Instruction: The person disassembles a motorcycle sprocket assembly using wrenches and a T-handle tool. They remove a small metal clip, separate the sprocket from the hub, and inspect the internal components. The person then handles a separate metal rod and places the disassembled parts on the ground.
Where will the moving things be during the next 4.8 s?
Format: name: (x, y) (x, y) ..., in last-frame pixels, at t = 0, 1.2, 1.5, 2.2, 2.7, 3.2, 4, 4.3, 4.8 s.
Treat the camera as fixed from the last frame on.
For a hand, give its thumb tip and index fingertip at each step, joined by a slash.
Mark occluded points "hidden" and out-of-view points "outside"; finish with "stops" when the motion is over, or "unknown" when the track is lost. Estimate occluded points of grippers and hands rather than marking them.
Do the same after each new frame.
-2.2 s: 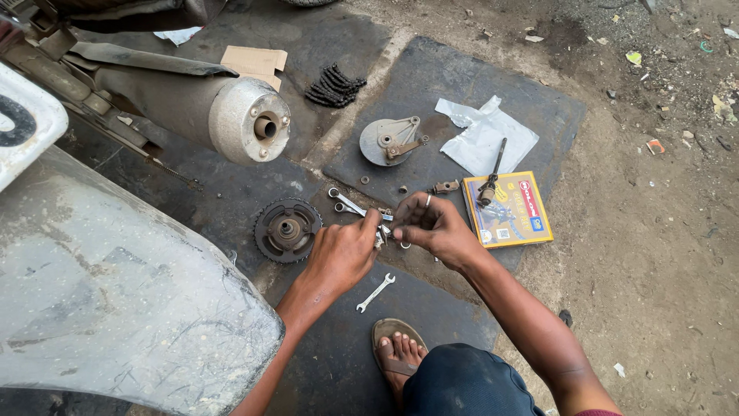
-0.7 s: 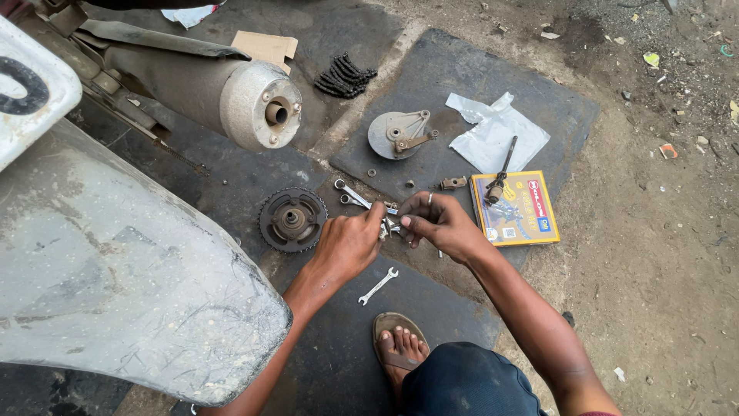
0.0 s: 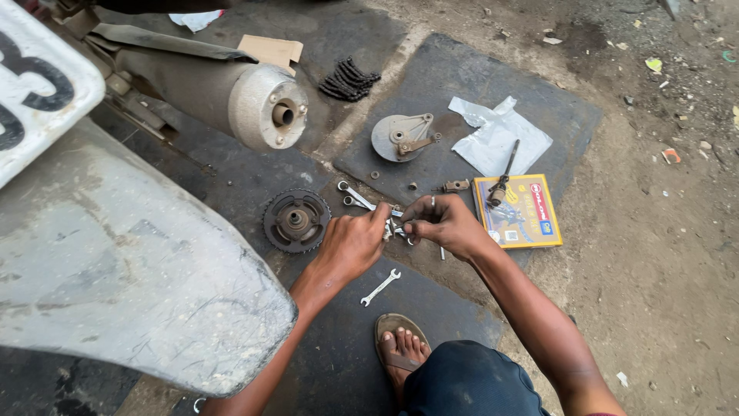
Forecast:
small silver open-end wrench: (381, 287) (381, 287) (381, 287) (381, 287) (381, 287) (381, 287) (381, 287) (380, 287) (402, 223)
metal chain adjuster with threaded stud: (390, 226) (394, 212) (395, 208) (394, 215) (397, 217) (380, 212) (378, 209) (356, 195) (357, 199)
left hand: (377, 234)/(381, 215) (379, 219)/(378, 202) (380, 216)/(379, 198) (378, 221)/(380, 202) (378, 219)/(384, 201) (371, 224)/(370, 202) (366, 217)/(365, 204) (357, 207)/(348, 181) (358, 211)/(346, 196)
right hand: (408, 228)/(406, 222) (415, 204)/(417, 211) (423, 205)/(417, 200) (417, 210)/(413, 210) (418, 214)/(414, 211) (404, 211)/(397, 205) (397, 201)/(403, 212) (383, 264)/(379, 258) (407, 241)/(409, 236)

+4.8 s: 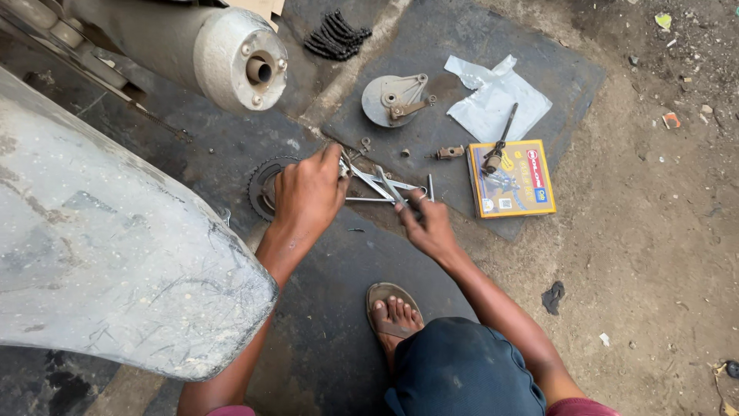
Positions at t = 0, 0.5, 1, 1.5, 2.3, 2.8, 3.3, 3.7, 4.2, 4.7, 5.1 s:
small silver open-end wrench: (394, 192) (391, 175) (394, 175) (396, 179) (403, 180) (387, 158) (384, 164) (397, 158) (397, 167) (391, 172) (388, 171)
metal chain adjuster with threaded stud: (345, 166) (355, 169) (355, 168) (356, 168) (375, 190) (348, 177) (361, 186) (354, 181) (357, 183) (351, 171) (361, 171)
left hand: (347, 179)/(333, 163) (354, 183)/(343, 168) (355, 183)/(346, 168) (357, 183)/(346, 170) (388, 212)/(379, 189) (353, 188)/(338, 180) (371, 204)/(361, 179) (335, 192)/(339, 180) (342, 190)/(347, 179) (339, 186)/(335, 176) (341, 186)/(341, 174)
right hand: (399, 210)/(401, 206) (402, 193)/(400, 172) (403, 194)/(402, 175) (404, 196)/(404, 176) (386, 180)/(378, 168) (409, 160)/(402, 149) (373, 160)/(366, 153) (424, 150)/(413, 140) (415, 170)/(414, 150) (415, 204)/(396, 164) (410, 199)/(392, 163)

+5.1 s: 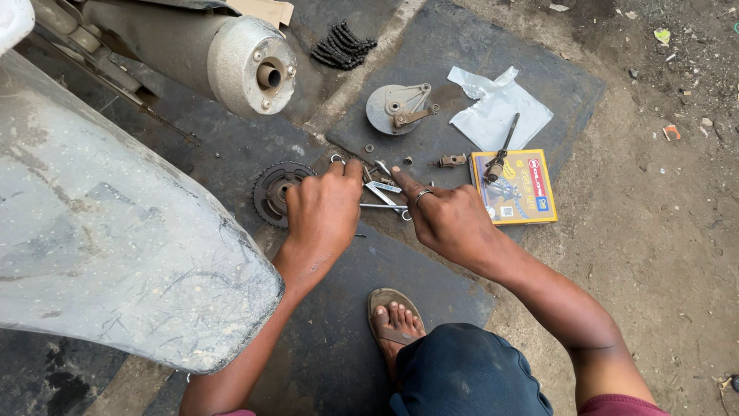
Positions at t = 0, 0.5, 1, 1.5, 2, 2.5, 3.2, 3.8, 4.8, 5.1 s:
small silver open-end wrench: (391, 176) (399, 187) (376, 179) (369, 171) (383, 175) (369, 175) (383, 162) (390, 223) (406, 254) (406, 254)
metal chain adjuster with threaded stud: (365, 176) (378, 211) (350, 179) (328, 173) (360, 204) (329, 176) (341, 165) (345, 161) (336, 250) (335, 251)
left hand: (346, 190)/(346, 178) (384, 229)/(374, 213) (356, 185)/(344, 174) (321, 203)/(314, 182) (346, 213)/(348, 208) (309, 189)/(310, 186) (341, 179)/(329, 169) (375, 179)/(351, 158) (339, 252)/(330, 241) (354, 235)/(346, 217)
right hand: (413, 204)/(396, 167) (381, 167)/(364, 164) (385, 208)/(389, 196) (395, 201)/(396, 175) (397, 148)/(386, 141) (394, 192)/(392, 176) (408, 182)/(401, 151) (403, 242)/(401, 246) (422, 189)/(420, 181) (443, 168)/(438, 169)

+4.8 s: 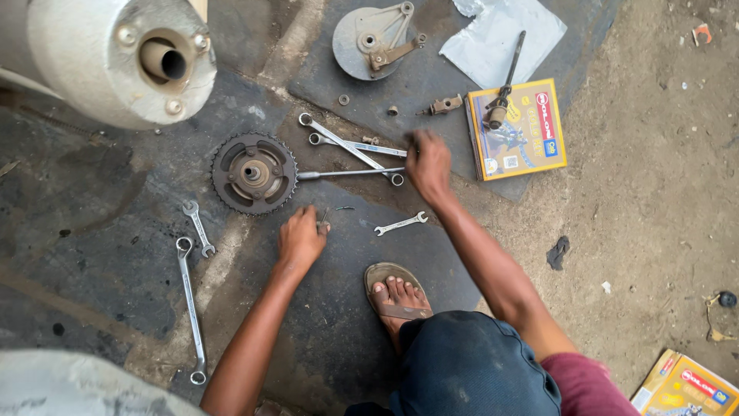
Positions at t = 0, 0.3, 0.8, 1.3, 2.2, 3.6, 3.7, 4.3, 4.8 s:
small silver open-end wrench: (401, 224) (401, 224) (393, 227) (407, 203) (398, 182) (365, 181) (358, 172) (387, 191) (362, 186)
metal chain adjuster with threaded stud: (322, 224) (322, 229) (321, 239) (319, 251) stops
rusty chain adjuster with threaded stud: (446, 105) (439, 109) (341, 194) (339, 210) (361, 205) (333, 200) (321, 188) (378, 232) (328, 199)
left hand: (326, 226)/(314, 215) (340, 211)/(328, 192) (349, 197)/(331, 191) (364, 197)/(346, 159) (373, 188)/(368, 175) (343, 192)/(313, 199) (329, 178)/(302, 188) (372, 227)/(340, 224) (333, 198)/(315, 202)
right hand: (412, 145)/(408, 135) (434, 115)/(428, 115) (390, 217)/(382, 201) (408, 212)/(402, 190) (401, 192)/(401, 178) (395, 177)/(392, 163) (397, 194)/(389, 169) (402, 165)/(402, 156) (375, 212)/(378, 201)

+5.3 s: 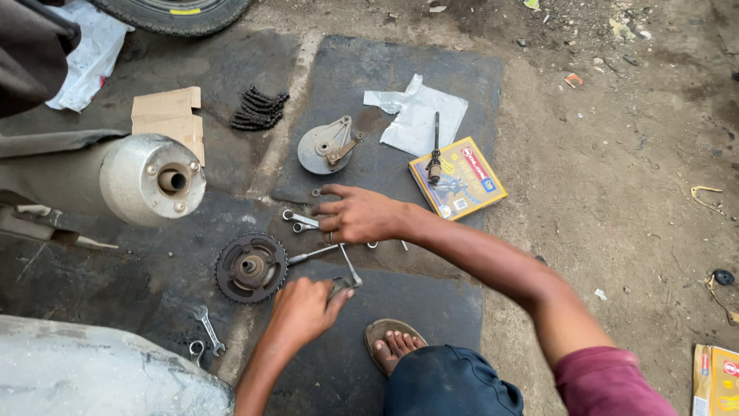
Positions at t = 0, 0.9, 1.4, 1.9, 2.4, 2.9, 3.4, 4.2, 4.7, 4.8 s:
small silver open-end wrench: (349, 263) (327, 248) (330, 242) (333, 242) (338, 247) (324, 241) (333, 237) (372, 226) (360, 232) (360, 230)
rusty chain adjuster with threaded stud: (339, 288) (299, 253) (316, 268) (307, 261) (327, 271) (283, 246) (299, 250) (301, 253) (317, 249) (319, 250)
left hand: (348, 293)/(330, 299) (304, 251)/(286, 267) (321, 273)/(299, 282) (320, 263)/(302, 269) (333, 278)/(310, 283) (291, 243)/(272, 261) (309, 252)/(290, 265) (315, 241)/(311, 252) (334, 246)/(320, 234) (336, 248)/(325, 236)
right hand: (340, 237)/(333, 233) (348, 271)/(346, 254) (343, 220)/(335, 214) (341, 243)/(329, 239) (340, 228)/(333, 219) (340, 264)/(340, 267) (338, 241)/(336, 252) (382, 242)/(368, 210) (401, 263)/(367, 222) (401, 263)/(367, 222)

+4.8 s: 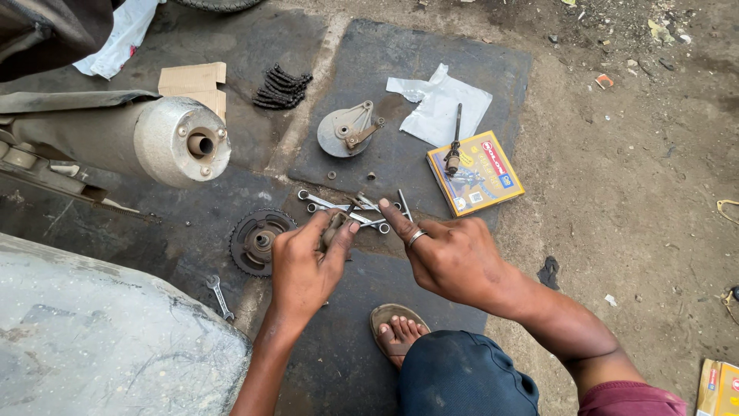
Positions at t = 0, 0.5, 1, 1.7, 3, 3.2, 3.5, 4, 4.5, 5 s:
small silver open-end wrench: (378, 208) (384, 225) (382, 248) (357, 216) (335, 220) (319, 220) (328, 227) (309, 224) (330, 224) (338, 226)
rusty chain adjuster with threaded stud: (336, 224) (342, 230) (374, 271) (326, 232) (338, 246) (298, 233) (310, 238) (285, 233) (326, 250) (321, 242)
left hand: (353, 224)/(343, 212) (361, 229)/(349, 247) (382, 277)/(362, 282) (335, 228)/(322, 243) (330, 254)/(323, 252) (302, 235)/(287, 246) (313, 229)/(306, 243) (288, 230)/(273, 242) (327, 252)/(311, 259) (321, 236)/(310, 249)
right hand: (415, 244)/(386, 200) (395, 236)/(391, 221) (375, 223)/(371, 213) (354, 225)/(338, 216) (324, 204)/(316, 197) (340, 228)/(346, 214) (321, 244)/(313, 240) (334, 236)/(334, 221) (324, 198)/(312, 194) (317, 225)/(303, 217)

